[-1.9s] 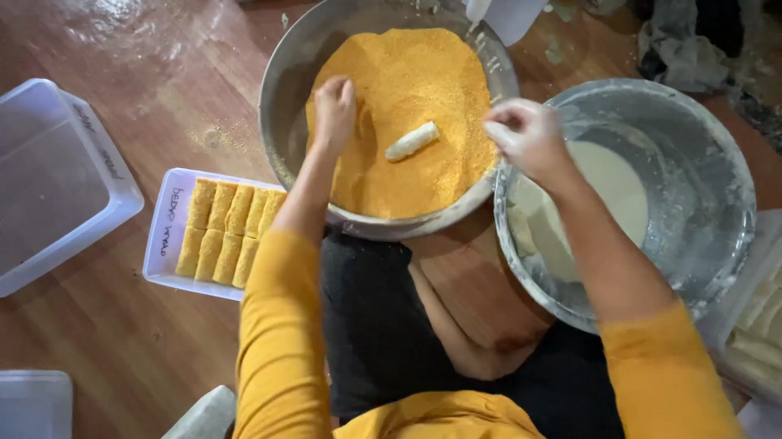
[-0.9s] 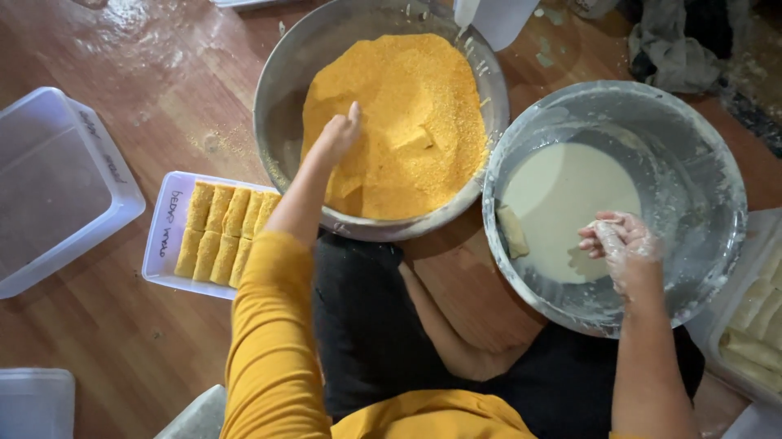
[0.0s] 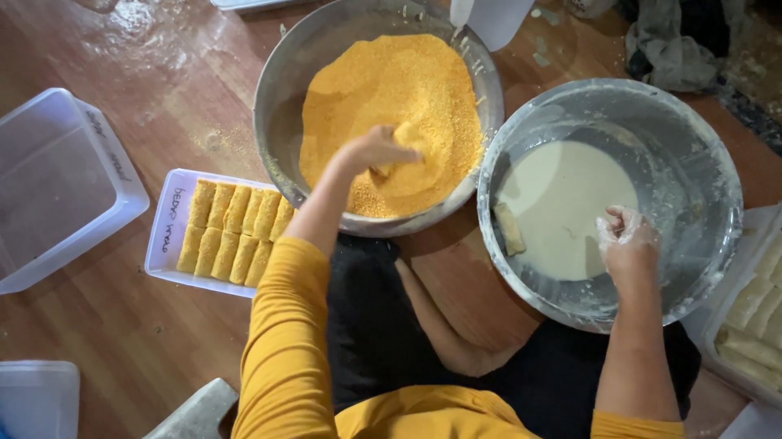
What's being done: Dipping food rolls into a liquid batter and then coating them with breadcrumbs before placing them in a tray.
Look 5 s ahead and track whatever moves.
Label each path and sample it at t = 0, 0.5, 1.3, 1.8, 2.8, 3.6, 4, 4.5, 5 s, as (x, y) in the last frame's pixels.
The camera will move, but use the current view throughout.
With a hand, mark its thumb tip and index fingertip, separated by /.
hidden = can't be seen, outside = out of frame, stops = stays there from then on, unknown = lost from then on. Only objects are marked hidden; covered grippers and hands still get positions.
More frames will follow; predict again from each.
food roll: (398, 143) (392, 141) (312, 150) (211, 230) (256, 205) stops
food roll: (510, 229) (510, 229) (510, 229) (510, 229) (522, 220) (534, 227) (541, 234) (547, 234) (556, 232)
left hand: (418, 163)/(402, 135) (406, 152)/(396, 142) (283, 142)/(306, 137) (224, 231)/(201, 213) (278, 199)/(250, 183) (489, 283)/(498, 267) (486, 279)/(492, 261) stops
right hand: (604, 227)/(611, 214) (598, 233)/(602, 220) (566, 228)/(573, 216) (567, 229)/(573, 218) (524, 236)/(535, 214) (549, 219)/(532, 211) (548, 203)/(537, 215) (540, 222)/(535, 218) (571, 192)/(538, 216)

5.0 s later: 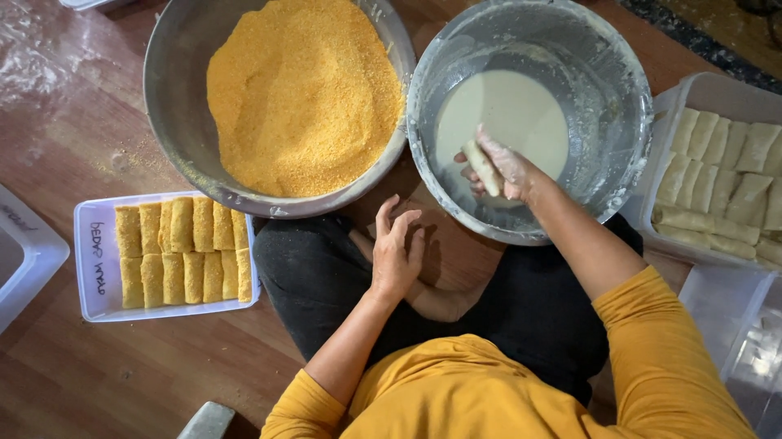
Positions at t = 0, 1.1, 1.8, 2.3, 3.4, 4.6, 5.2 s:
food roll: (483, 168) (398, 103) (207, 99) hidden (234, 108) (187, 165) (178, 306)
left hand: (422, 232)/(418, 212) (247, 115)/(230, 103) (266, 129)/(258, 155) (214, 68)/(185, 66) (238, 97)/(217, 107) (194, 158)/(196, 158) (185, 297)/(169, 315)
right hand: (480, 124)/(459, 157) (379, 107)/(371, 90) (412, 99)/(412, 95) (460, 112)/(457, 105) (475, 136)/(474, 130) (458, 141)/(459, 135) (452, 152)/(451, 146)

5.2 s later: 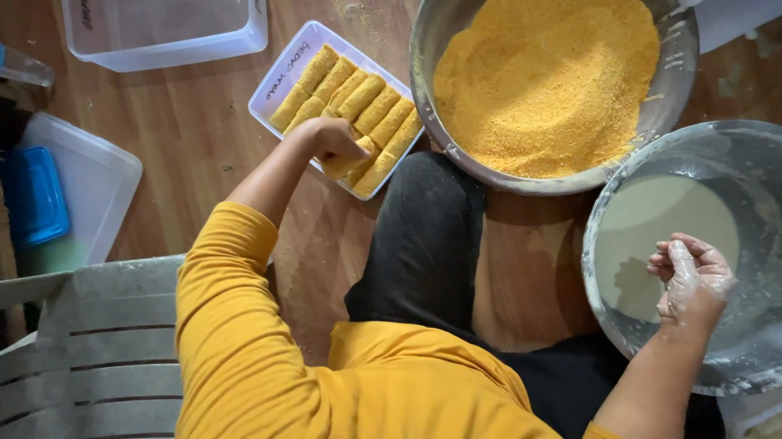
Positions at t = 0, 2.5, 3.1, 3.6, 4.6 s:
food roll: hidden outside (665, 296) (680, 290) (691, 293)
left hand: (362, 158)/(340, 160) (431, 179)/(425, 173) (432, 180)/(437, 167) (438, 173)/(436, 166) (432, 171)/(431, 164)
right hand: (678, 245)/(683, 239) outside (671, 308)/(666, 313) (702, 276)/(687, 263) (712, 274)/(695, 264)

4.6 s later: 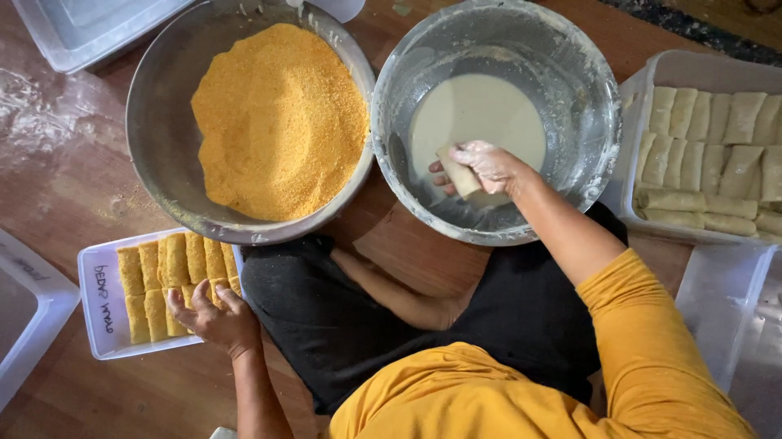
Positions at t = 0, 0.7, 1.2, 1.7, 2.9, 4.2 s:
food roll: (459, 172) (485, 152) (290, 111) hidden (253, 114) (198, 145)
left hand: (218, 285)/(209, 283) (194, 299)/(146, 306) (259, 182)/(277, 192) (221, 154)/(248, 128) (276, 128)/(263, 105) (220, 154)/(189, 147)
right hand: (452, 151)/(443, 153) (482, 154)/(482, 142) (310, 89)/(305, 74) (387, 97)/(382, 92) (466, 136)/(463, 132) (445, 145)/(442, 139)

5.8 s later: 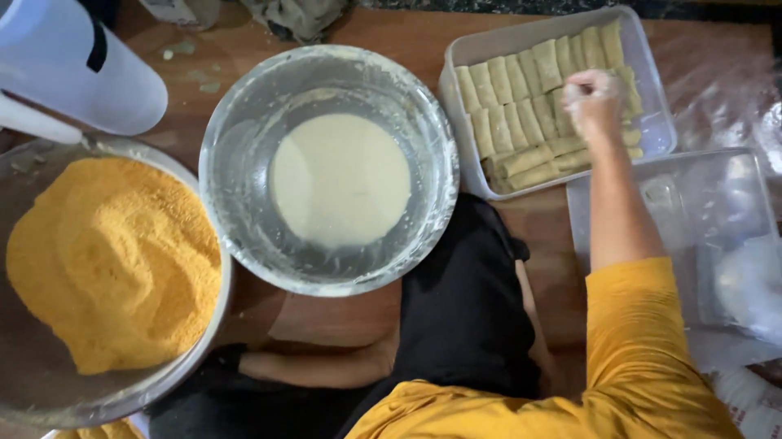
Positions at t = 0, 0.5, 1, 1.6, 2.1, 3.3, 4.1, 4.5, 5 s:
food roll: (626, 93) (622, 87) (604, 98) (335, 236) (307, 278) (315, 255) (323, 258) (316, 255) (330, 252)
right hand: (573, 91)/(570, 82) (584, 113)/(603, 104) (608, 100)/(614, 93) (348, 236)/(344, 228) (316, 270)/(303, 263) (305, 235)/(309, 236) (289, 252)/(293, 246) (294, 227)/(298, 243) (313, 234)/(315, 239)

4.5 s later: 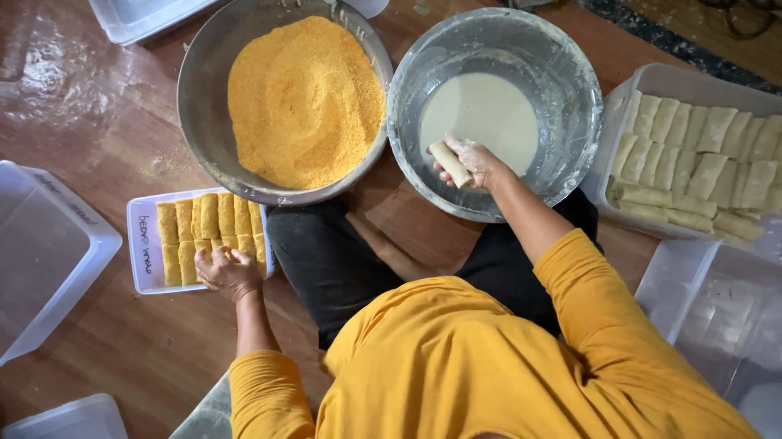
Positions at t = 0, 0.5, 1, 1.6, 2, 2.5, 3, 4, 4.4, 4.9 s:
food roll: (450, 165) (458, 170) (475, 166) (399, 120) (302, 131) (295, 124) (287, 117) (277, 120) (223, 141) (91, 244)
left hand: (234, 252)/(228, 252) (231, 255)/(226, 254) (232, 253)/(227, 253) (200, 191)/(174, 177) (222, 78)/(226, 80) (267, 89)/(281, 95) (327, 121)/(303, 123) (316, 124)/(296, 111) (258, 126)/(244, 126) (129, 231)/(120, 228)
right hand: (447, 131)/(439, 148) (455, 146)/(451, 153) (452, 187)/(464, 163) (390, 120)/(388, 120) (328, 78)/(323, 82) (434, 91)/(434, 84) (465, 129)/(466, 125) (464, 146)/(464, 143) (452, 150)/(450, 146) (431, 161)/(426, 156)

